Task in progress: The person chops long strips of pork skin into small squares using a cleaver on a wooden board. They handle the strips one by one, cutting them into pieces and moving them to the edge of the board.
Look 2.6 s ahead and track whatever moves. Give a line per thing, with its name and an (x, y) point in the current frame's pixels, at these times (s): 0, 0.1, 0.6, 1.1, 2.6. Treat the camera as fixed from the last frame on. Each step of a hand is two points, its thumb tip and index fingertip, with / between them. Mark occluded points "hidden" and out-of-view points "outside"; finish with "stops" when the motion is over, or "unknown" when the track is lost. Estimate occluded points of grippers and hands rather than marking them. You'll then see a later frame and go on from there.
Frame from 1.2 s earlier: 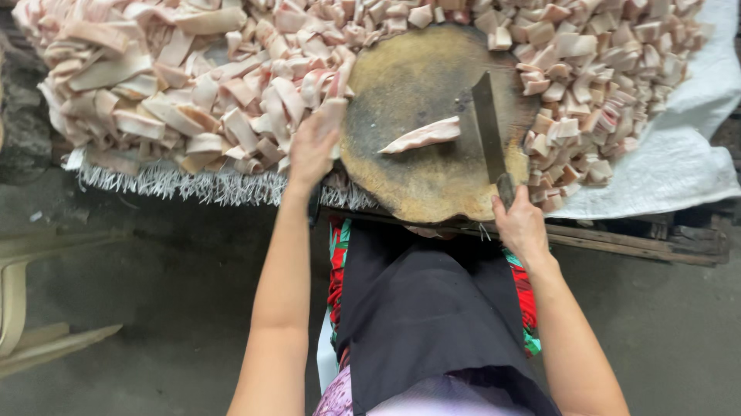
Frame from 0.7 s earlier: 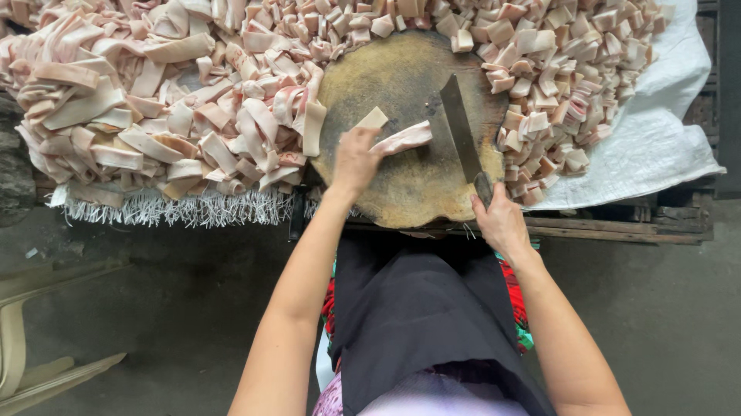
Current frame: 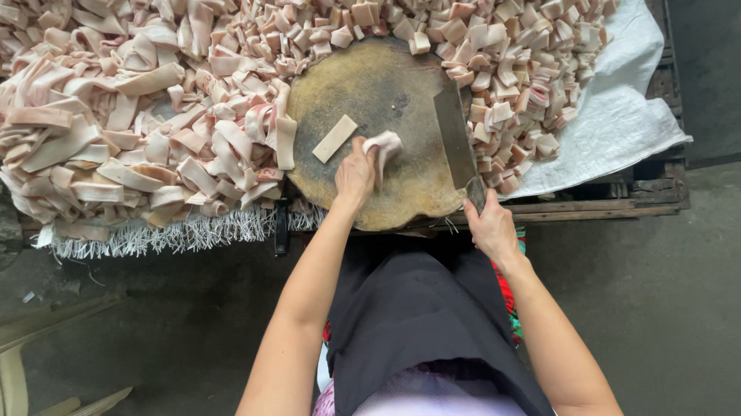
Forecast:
cleaver: (456, 141) (457, 142) (452, 143) (450, 144) (394, 167)
long pink pork skin strip: (383, 148) (372, 145) (372, 146) (397, 151) (392, 180)
left hand: (375, 146)/(364, 140) (369, 160)/(355, 139) (367, 144)/(370, 127) (392, 157)/(374, 167) (377, 167)/(370, 161)
right hand: (464, 201)/(480, 202) (465, 201)/(479, 204) (462, 205)/(481, 198) (460, 206)/(478, 198) (418, 217)/(433, 208)

